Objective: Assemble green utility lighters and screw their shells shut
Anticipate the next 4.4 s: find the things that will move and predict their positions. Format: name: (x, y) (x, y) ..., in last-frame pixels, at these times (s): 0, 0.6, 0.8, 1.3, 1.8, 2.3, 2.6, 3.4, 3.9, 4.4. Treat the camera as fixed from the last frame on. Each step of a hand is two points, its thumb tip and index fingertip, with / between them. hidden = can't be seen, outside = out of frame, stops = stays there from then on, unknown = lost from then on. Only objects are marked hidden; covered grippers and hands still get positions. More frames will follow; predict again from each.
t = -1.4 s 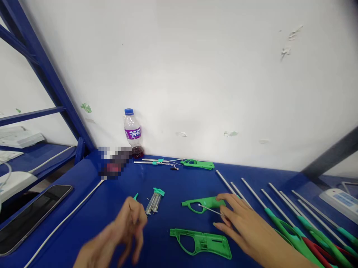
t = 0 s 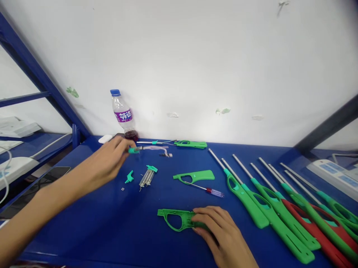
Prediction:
green lighter shell half, hollow side up: (185, 220) (193, 230) (194, 230) (193, 230) (191, 228) (191, 229) (191, 229) (191, 230) (193, 231) (192, 236)
metal nozzle tube with teal collar and wires: (138, 150) (157, 223) (157, 223) (158, 223) (159, 221) (159, 223) (158, 225) (157, 225) (159, 226) (159, 228)
left hand: (128, 152)/(135, 149) (144, 223)/(158, 216) (150, 229)/(158, 214) (150, 222)/(157, 217) (144, 222)/(161, 216) (148, 223)/(162, 213) (147, 222)/(161, 219) (142, 220)/(167, 220) (144, 221)/(169, 221) (142, 221)/(169, 223)
right hand: (199, 225)/(191, 221) (204, 234)/(198, 225) (204, 234)/(198, 228) (204, 233)/(197, 231) (205, 236)/(198, 234) (205, 234)/(197, 232) (204, 235)/(197, 234) (201, 240)/(196, 231) (202, 240)/(197, 237) (206, 240)/(198, 243)

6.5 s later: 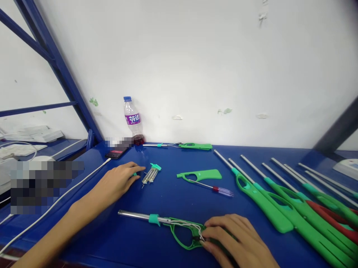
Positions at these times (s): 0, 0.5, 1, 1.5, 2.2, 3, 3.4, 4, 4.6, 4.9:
green lighter shell half, hollow side up: (195, 233) (198, 229) (197, 229) (197, 229) (198, 227) (200, 227) stops
teal plastic trigger: (134, 174) (134, 182) (162, 196) (171, 212) (178, 214) (190, 230) (191, 229) (193, 229) (194, 226) (194, 226)
left hand: (139, 173)/(145, 168) (148, 173)/(143, 181) (165, 201)/(174, 184) (176, 214)/(178, 204) (168, 214)/(189, 194) (172, 224)/(195, 222) (182, 221)/(187, 228) (174, 219)/(192, 223) (170, 214)/(193, 218) (173, 216)/(194, 219)

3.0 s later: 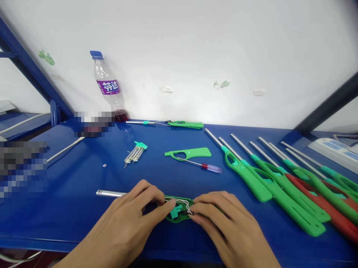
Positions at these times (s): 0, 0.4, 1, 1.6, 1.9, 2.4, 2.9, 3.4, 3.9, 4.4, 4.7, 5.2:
left hand: (156, 207)/(182, 202) (167, 203)/(173, 208) (159, 201)/(179, 203) (155, 196)/(179, 199) (158, 198)/(181, 199) (172, 211)/(180, 206) (171, 210)/(176, 206) (166, 211)/(179, 209) (168, 212)/(176, 211) (110, 163)/(112, 154) (105, 164)/(109, 163) (111, 160)/(113, 165)
right hand: (197, 212)/(188, 212) (199, 214)/(190, 213) (197, 214)/(191, 216) (197, 213)/(190, 214) (196, 213)/(190, 215) (194, 213)/(189, 217) (193, 209)/(191, 218) (190, 216)/(184, 217) (207, 181)/(199, 171) (233, 150)/(245, 131) (210, 156)/(212, 139) (190, 168)/(184, 161)

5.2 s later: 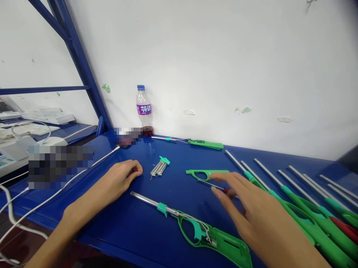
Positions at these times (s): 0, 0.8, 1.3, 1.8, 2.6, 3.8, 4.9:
left hand: (141, 170)/(140, 175) (144, 168)/(150, 171) (145, 167)/(151, 168) (149, 170)/(154, 169) (148, 171)/(156, 174) (146, 168)/(150, 172) (150, 170)/(153, 170)
right hand: (216, 190)/(208, 181) (222, 195)/(215, 183) (218, 194)/(211, 184) (217, 194)/(209, 184) (215, 193)/(206, 187) (220, 243)/(202, 205) (214, 235)/(204, 199)

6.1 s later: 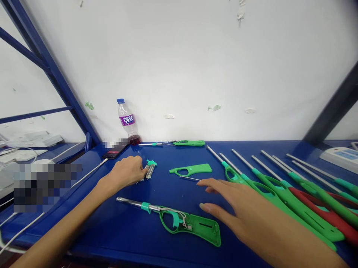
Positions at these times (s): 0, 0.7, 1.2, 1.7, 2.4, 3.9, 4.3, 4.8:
green lighter shell half, hollow side up: (189, 223) (189, 223) (189, 223) (189, 223) (189, 223) (186, 222) (183, 222) (179, 218)
metal nozzle tube with teal collar and wires: (147, 206) (147, 206) (147, 206) (147, 206) (147, 206) (128, 202) (124, 204) (127, 200)
tiny white square clip: hidden hidden (150, 189) (149, 191) (147, 196) hidden hidden hidden
clear plastic gas tank: (147, 172) (149, 210) (161, 188) (158, 189) (151, 195) (200, 176) (188, 196) (179, 202)
left hand: (147, 171)/(143, 167) (159, 203)/(151, 209) (151, 186)/(153, 187) (151, 184)/(152, 193) (152, 195)/(131, 196) (168, 211)/(177, 209) (165, 212)/(178, 214) (166, 207)/(172, 215)
right hand: (205, 203)/(198, 182) (164, 220)/(149, 194) (163, 188)/(164, 190) (166, 190)/(163, 191) (176, 194)/(160, 193) (196, 191)/(198, 193) (194, 219)/(191, 212) (193, 208)/(186, 216)

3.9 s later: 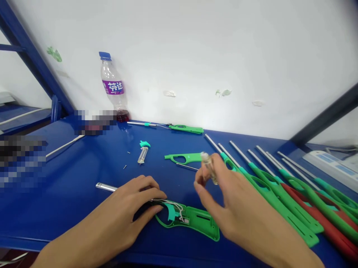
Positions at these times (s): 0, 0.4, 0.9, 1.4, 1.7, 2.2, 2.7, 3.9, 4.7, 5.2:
green lighter shell half, hollow side up: (187, 218) (183, 219) (179, 214) stops
metal nozzle tube with teal collar and wires: (111, 188) (105, 190) (109, 186) (106, 188) (107, 185) (107, 184) (112, 182) (112, 181) (114, 179) (109, 182)
clear plastic gas tank: (210, 168) (188, 188) (177, 194) (182, 194) (177, 199) (175, 203) (178, 208) (179, 204) (181, 201) (179, 207)
left hand: (161, 203)/(171, 199) (159, 204)/(173, 206) (160, 198)/(166, 207) (159, 195)/(165, 202) (158, 193)/(165, 202) (158, 193)/(165, 202) (158, 192)/(164, 202) (158, 193)/(162, 203) (155, 191)/(161, 200) (153, 189)/(158, 200)
right hand: (200, 184)/(203, 188) (190, 210)/(190, 205) (189, 199)/(183, 209) (187, 199)/(189, 207) (187, 198)/(185, 209) (189, 201)/(184, 211) (187, 202)/(187, 212) (194, 201)/(188, 211) (195, 200)/(186, 209) (195, 203)/(191, 211)

